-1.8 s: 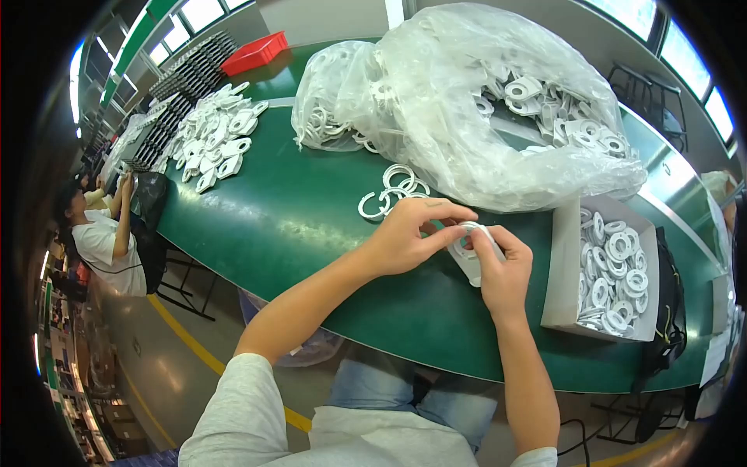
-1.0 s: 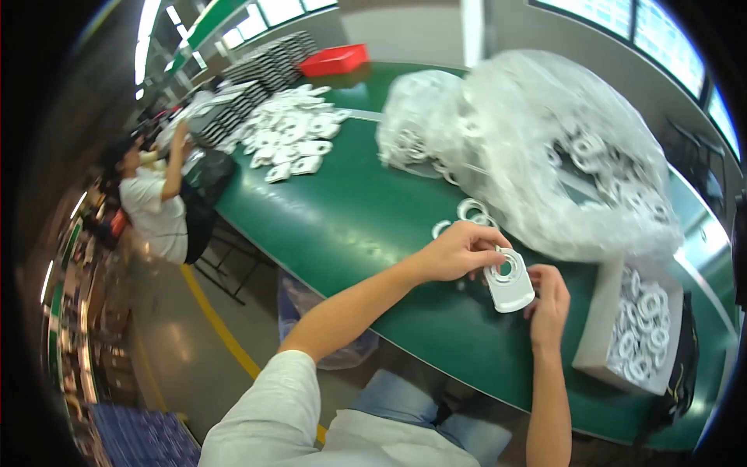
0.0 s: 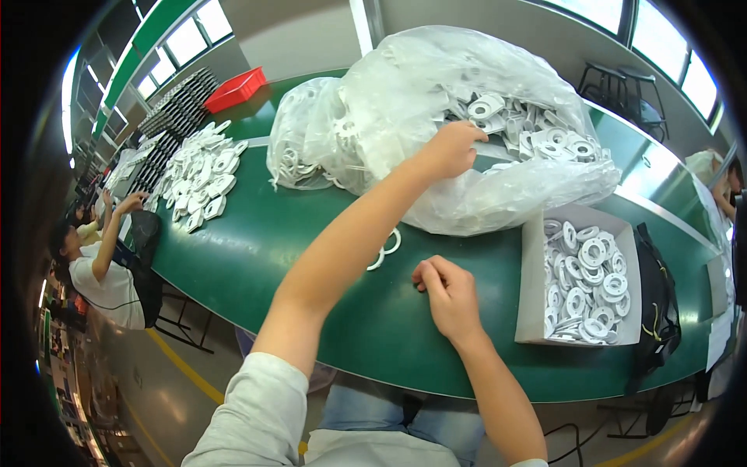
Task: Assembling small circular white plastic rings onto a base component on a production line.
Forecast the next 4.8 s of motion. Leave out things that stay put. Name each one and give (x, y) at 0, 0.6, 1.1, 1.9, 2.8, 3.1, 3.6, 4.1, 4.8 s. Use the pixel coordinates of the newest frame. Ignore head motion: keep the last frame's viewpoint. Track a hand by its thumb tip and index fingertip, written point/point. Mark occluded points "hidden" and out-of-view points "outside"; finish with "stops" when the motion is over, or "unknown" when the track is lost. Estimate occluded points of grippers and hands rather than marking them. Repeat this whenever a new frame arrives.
white plastic base plate: hidden (468, 148) (446, 239) (434, 266) (437, 267) (436, 268) (438, 266) (440, 264) (428, 269)
round white plastic insert: hidden hidden hidden (521, 219) (435, 253) (434, 253) (435, 251) (439, 250) (424, 252)
white C-shaped plastic ring: hidden hidden hidden hidden hidden (373, 218) (370, 220) (391, 243) (423, 246)
left hand: (471, 153)/(485, 141) (452, 134)/(458, 129) (413, 212)/(428, 217) (515, 206)/(522, 193) (377, 246)/(389, 236) (371, 227)/(376, 225) (378, 215)/(377, 207) (399, 241)/(406, 229) (410, 239)/(406, 241)
right hand: (423, 264)/(420, 277) (426, 261)/(424, 272) (489, 234)/(470, 211) (436, 256)/(429, 242) (442, 257)/(433, 260) (439, 257)/(432, 260) (441, 255)/(431, 253) (446, 253)/(433, 249) (443, 253)/(423, 249)

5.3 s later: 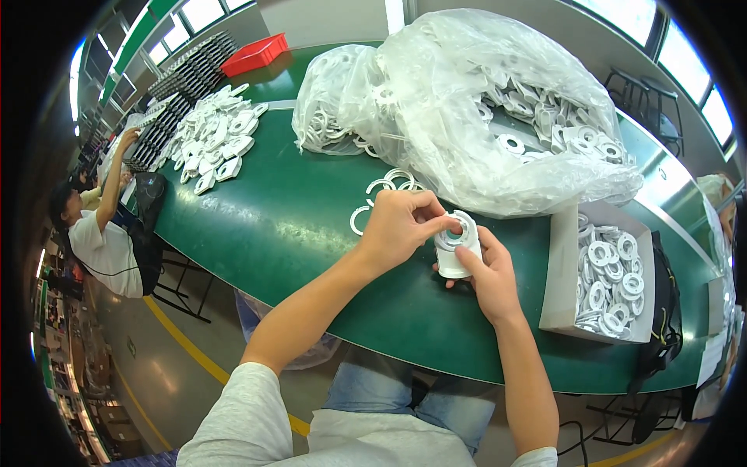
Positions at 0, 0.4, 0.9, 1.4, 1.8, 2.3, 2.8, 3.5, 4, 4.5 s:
white plastic base plate: (458, 248) (466, 243) (466, 244) (472, 247) (464, 263) (460, 256) (237, 126) hidden hidden hidden
round white plastic insert: (456, 230) (465, 228) (464, 229) (472, 233) (464, 250) (455, 243) hidden hidden hidden hidden
white C-shaped plastic ring: (459, 226) (465, 223) (464, 224) (472, 229) (464, 247) (454, 240) hidden hidden hidden hidden
white plastic base plate: hidden hidden hidden hidden hidden hidden hidden (514, 124) (527, 180) (492, 221)
left hand: (451, 219)/(442, 222) (448, 210)/(446, 210) (449, 222)/(453, 219) (455, 229)/(460, 227) (460, 233)/(462, 231) (443, 249)/(451, 224) (242, 140)/(224, 121) (512, 124)/(504, 114) (506, 171)/(522, 154) (604, 262)/(609, 245)
right hand: (464, 241)/(451, 229) (467, 243)/(460, 223) (464, 244)/(459, 228) (488, 228)/(465, 231) (478, 234)/(463, 250) (485, 236)/(472, 247) (450, 242)/(444, 250) (446, 246)/(446, 244) (506, 214)/(510, 196) (492, 230)/(492, 213)

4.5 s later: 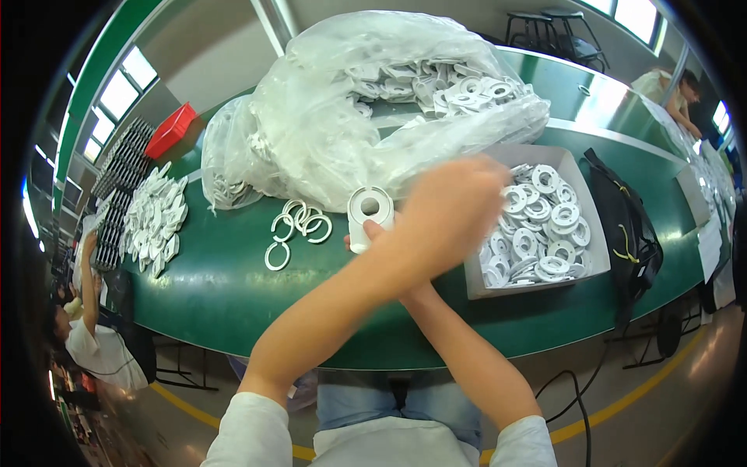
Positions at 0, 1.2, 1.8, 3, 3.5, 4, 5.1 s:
white plastic base plate: (370, 217) (348, 264) (354, 248) (354, 247) (356, 246) (357, 243) (356, 257)
round white plastic insert: hidden (334, 250) (347, 236) (348, 233) (349, 232) (351, 229) (350, 242)
white C-shaped plastic ring: (277, 256) (277, 256) hidden (344, 231) (341, 231) (348, 226) (350, 238)
left hand: (497, 207)/(497, 187) (339, 244)/(337, 230) (274, 275)/(275, 256) (333, 229)/(335, 222) (332, 227)/(331, 211) (333, 226)/(342, 220) (342, 235)/(350, 230)
right hand: (370, 226)/(370, 209) (343, 257)/(335, 251) (352, 242)/(345, 236) (359, 232)/(346, 231) (353, 245)/(349, 229) (355, 243)/(352, 225) (356, 233)/(349, 238)

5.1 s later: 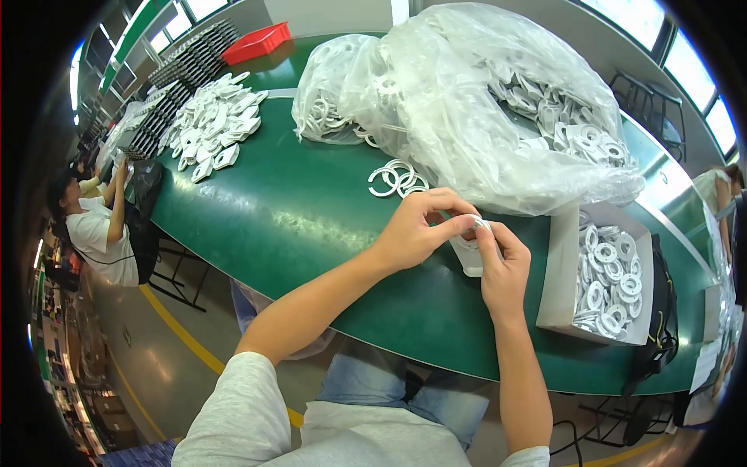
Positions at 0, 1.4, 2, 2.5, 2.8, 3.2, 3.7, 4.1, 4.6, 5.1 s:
white plastic base plate: (472, 249) (471, 241) (467, 239) (477, 235) (487, 236) (488, 245) (482, 222) (334, 184) hidden hidden
round white plastic insert: (472, 232) (476, 228) (473, 224) (479, 222) (481, 219) (483, 215) (486, 210) (333, 170) hidden hidden
white C-shaped plastic ring: (475, 229) (476, 224) (473, 221) (479, 218) (480, 216) (482, 212) (484, 208) (327, 168) hidden hidden
left hand: (471, 222)/(476, 221) (468, 245)/(483, 217) (465, 223)/(480, 205) (473, 242)/(488, 222) (465, 231)/(489, 211) (465, 237)/(492, 229) (468, 223)/(470, 218) (321, 183)/(315, 169) (443, 102)/(453, 80) (574, 152)/(587, 147)
right hand: (481, 226)/(468, 227) (471, 244)/(474, 215) (469, 244)/(474, 211) (479, 239)/(485, 210) (482, 244)/(481, 232) (489, 241)/(501, 232) (484, 229)/(486, 218) (465, 238)/(456, 232) (450, 242)/(448, 243) (435, 250)/(438, 237)

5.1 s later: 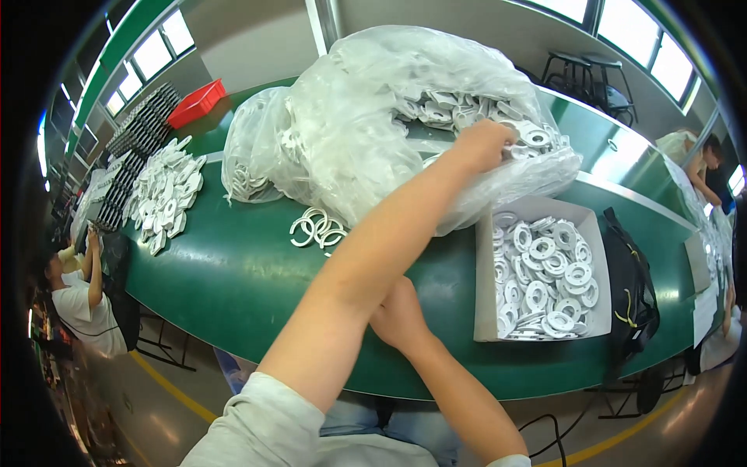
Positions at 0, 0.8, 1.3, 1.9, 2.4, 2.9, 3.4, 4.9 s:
white plastic base plate: (517, 147) (379, 250) (379, 270) (390, 267) (386, 269) (372, 281) (371, 284) (387, 268)
round white plastic insert: hidden hidden (382, 241) (387, 253) (383, 256) (365, 267) (362, 270) (382, 255)
white C-shaped plastic ring: (333, 242) (333, 242) (335, 242) (338, 243) (328, 224) (354, 266) (355, 270) (377, 253)
left hand: (497, 150)/(511, 141) (517, 285)/(525, 286) (375, 232)/(381, 221) (336, 255)/(334, 245) (324, 211)/(335, 210) (365, 254)/(363, 244) (367, 259)/(369, 248) (365, 252)/(373, 247)
right hand: (358, 286)/(360, 273) (374, 259)/(386, 236) (380, 272)/(380, 242) (393, 260)/(388, 248) (392, 262)/(386, 250) (382, 296)/(368, 258) (375, 295)/(365, 260) (384, 270)/(386, 245)

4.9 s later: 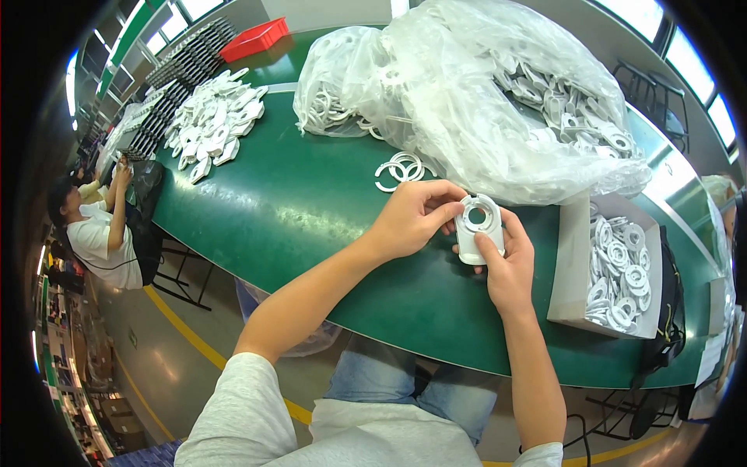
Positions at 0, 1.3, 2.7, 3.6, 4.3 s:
left hand: (462, 209)/(469, 206) (472, 232)/(483, 212) (469, 210)/(477, 192) (470, 225)/(480, 199) (354, 62)/(355, 45)
right hand: (478, 231)/(481, 207) (491, 226)/(481, 211) (500, 231)/(480, 205) (502, 219)/(481, 207) (470, 226)/(455, 229)

